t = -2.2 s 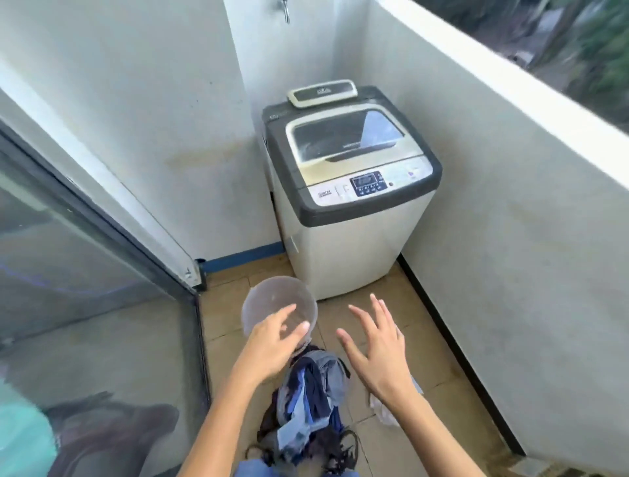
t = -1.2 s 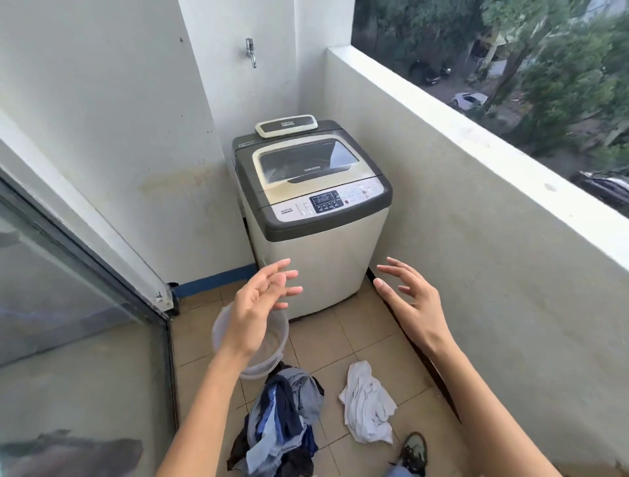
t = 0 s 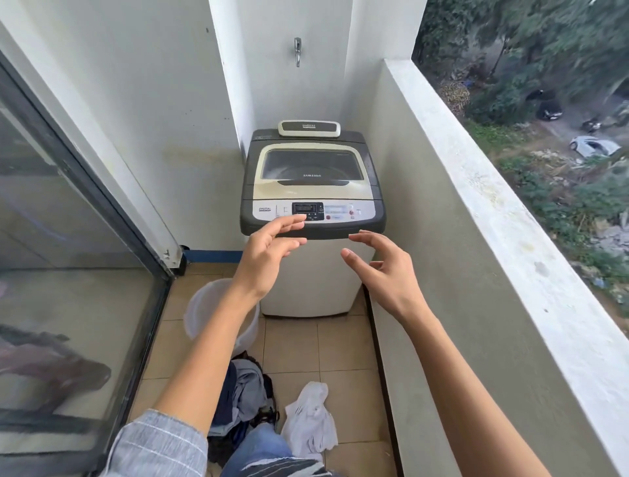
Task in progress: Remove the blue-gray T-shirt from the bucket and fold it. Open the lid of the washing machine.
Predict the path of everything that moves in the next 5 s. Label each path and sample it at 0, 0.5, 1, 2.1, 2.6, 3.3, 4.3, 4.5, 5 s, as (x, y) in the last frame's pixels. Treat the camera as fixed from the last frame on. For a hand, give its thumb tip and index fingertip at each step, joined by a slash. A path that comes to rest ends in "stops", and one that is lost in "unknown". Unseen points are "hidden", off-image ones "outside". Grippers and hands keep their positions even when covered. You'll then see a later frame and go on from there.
washing machine lid: (311, 169) (311, 169) (311, 169) (312, 176) (313, 170) (314, 133) (311, 120) stops
left hand: (295, 241)/(307, 218) (263, 169)/(270, 159) (302, 164)/(301, 158) (308, 185)/(302, 183) (308, 168)/(300, 167) (309, 98)/(302, 96) (304, 81)/(301, 78) (305, 82)/(303, 73) (294, 112)/(299, 102)
right hand: (348, 249)/(351, 235) (297, 183)/(303, 176) (324, 159)/(327, 163) (317, 187)/(324, 184) (319, 173)/(329, 167) (319, 100)/(331, 97) (319, 89)/(325, 86) (324, 90)/(324, 86) (331, 108)/(330, 101)

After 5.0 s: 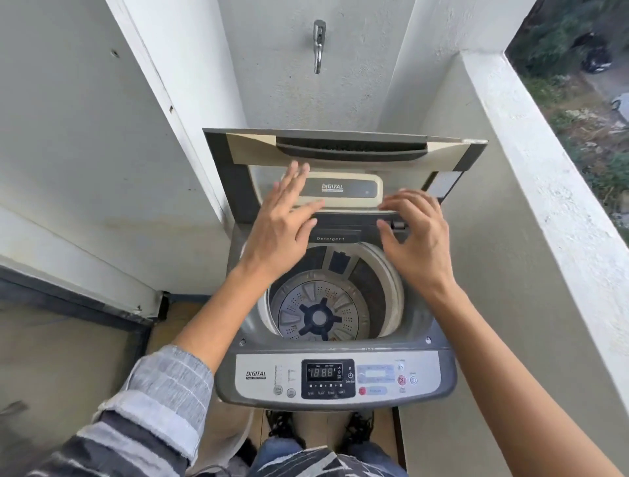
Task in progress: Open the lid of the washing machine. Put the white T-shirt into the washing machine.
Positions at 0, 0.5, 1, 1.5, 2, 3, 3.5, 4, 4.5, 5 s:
left hand: (312, 221)/(322, 201) (324, 365)/(326, 334) outside outside outside outside outside outside outside outside
right hand: (386, 224)/(385, 210) (358, 383)/(367, 356) outside outside outside outside outside outside unknown

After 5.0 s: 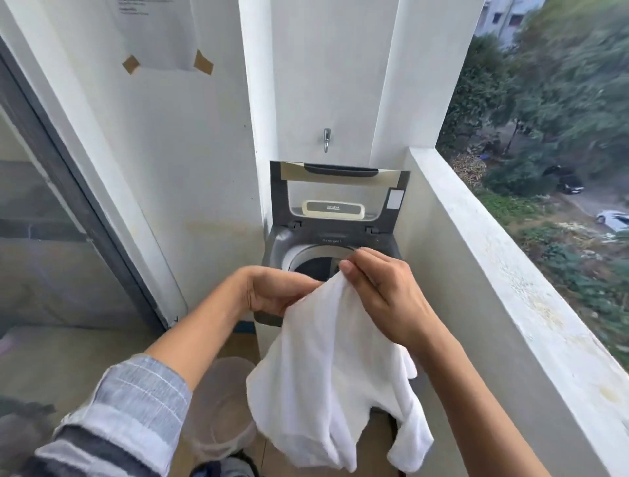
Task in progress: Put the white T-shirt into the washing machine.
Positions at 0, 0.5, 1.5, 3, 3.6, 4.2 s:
white T-shirt: (332, 369) (315, 250) (362, 159) (336, 236) (329, 275) (326, 302)
left hand: (341, 294)/(348, 317) (343, 176)/(362, 163) (345, 111)/(324, 108) (296, 181)/(287, 186) (293, 238)/(301, 238) (295, 259)/(307, 259)
right hand: (349, 260)/(365, 281) (340, 184)/(351, 168) (407, 62)/(400, 45) (374, 179)/(370, 174) (372, 234)/(360, 233) (367, 263)/(354, 260)

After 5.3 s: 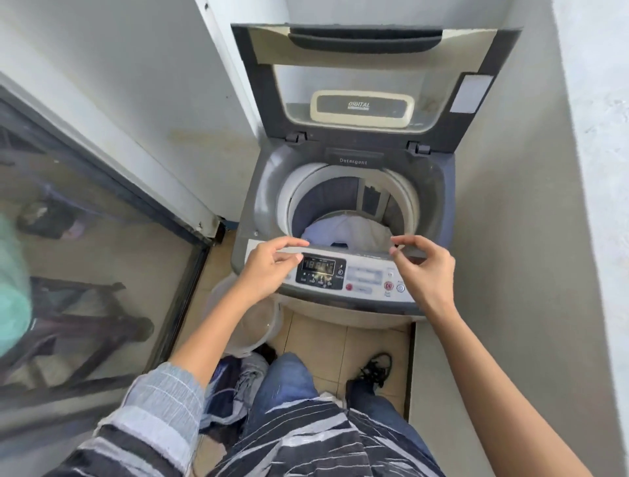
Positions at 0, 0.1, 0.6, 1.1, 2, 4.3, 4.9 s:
white T-shirt: (326, 418) (326, 418) (326, 418) (326, 418) (326, 418) hidden (276, 384)
left hand: (300, 255)/(308, 246) (293, 272)/(300, 261) (198, 426)/(206, 416) outside (280, 471)/(283, 468) unknown
right hand: (396, 249)/(394, 243) (390, 266)/(388, 258) (305, 473)/(307, 465) outside (326, 471)/(329, 467) unknown

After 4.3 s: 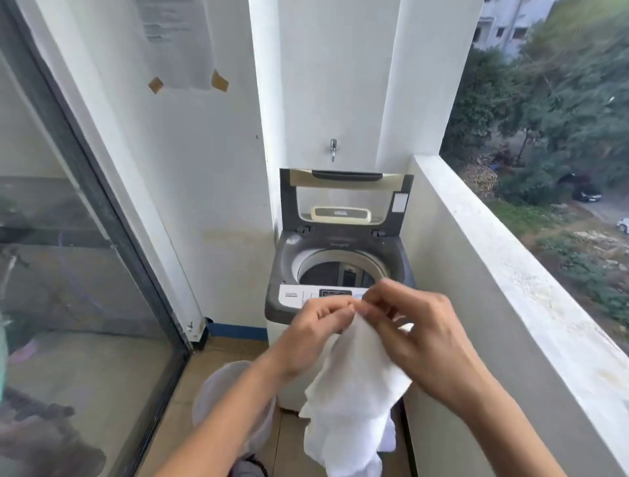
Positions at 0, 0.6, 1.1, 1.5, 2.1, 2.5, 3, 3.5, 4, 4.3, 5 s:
white T-shirt: hidden (340, 347) (365, 311) (345, 260) (457, 370) (449, 346) (397, 308) (436, 341) (488, 325) (436, 325) (291, 309)

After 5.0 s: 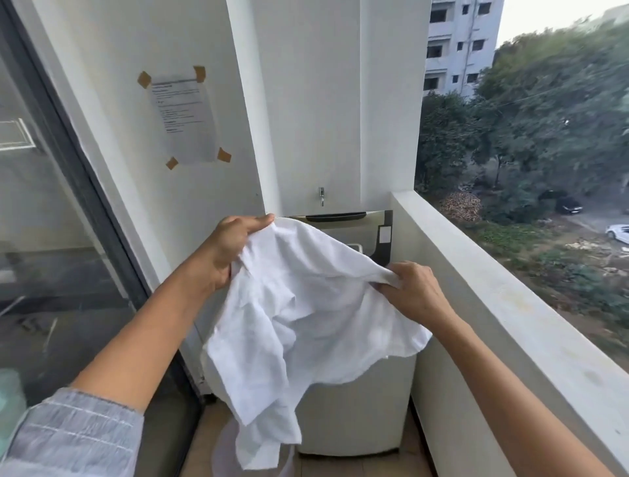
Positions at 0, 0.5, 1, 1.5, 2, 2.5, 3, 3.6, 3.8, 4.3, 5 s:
white T-shirt: (305, 320) (352, 322) (310, 315) (289, 355) (311, 302) (346, 224) (358, 207) (340, 229) (333, 241) (341, 297) (338, 319)
left hand: (276, 219)/(282, 235) (245, 288)/(247, 266) (219, 284)/(221, 273) (216, 292)/(228, 306) (234, 241)/(215, 256) (281, 177)/(287, 179) (289, 173)/(295, 177) (301, 190)/(300, 196) (306, 218)/(307, 223) (316, 283)/(316, 278) (315, 319)/(316, 317)
right hand: (377, 284)/(394, 294) (409, 181)/(415, 213) (408, 225)/(423, 243) (375, 246)/(388, 266) (388, 230)/(395, 253) (403, 163)/(395, 170) (375, 157)/(392, 165) (367, 222)/(376, 218) (354, 239)/(367, 235) (369, 300)/(367, 302) (365, 315)/(364, 322)

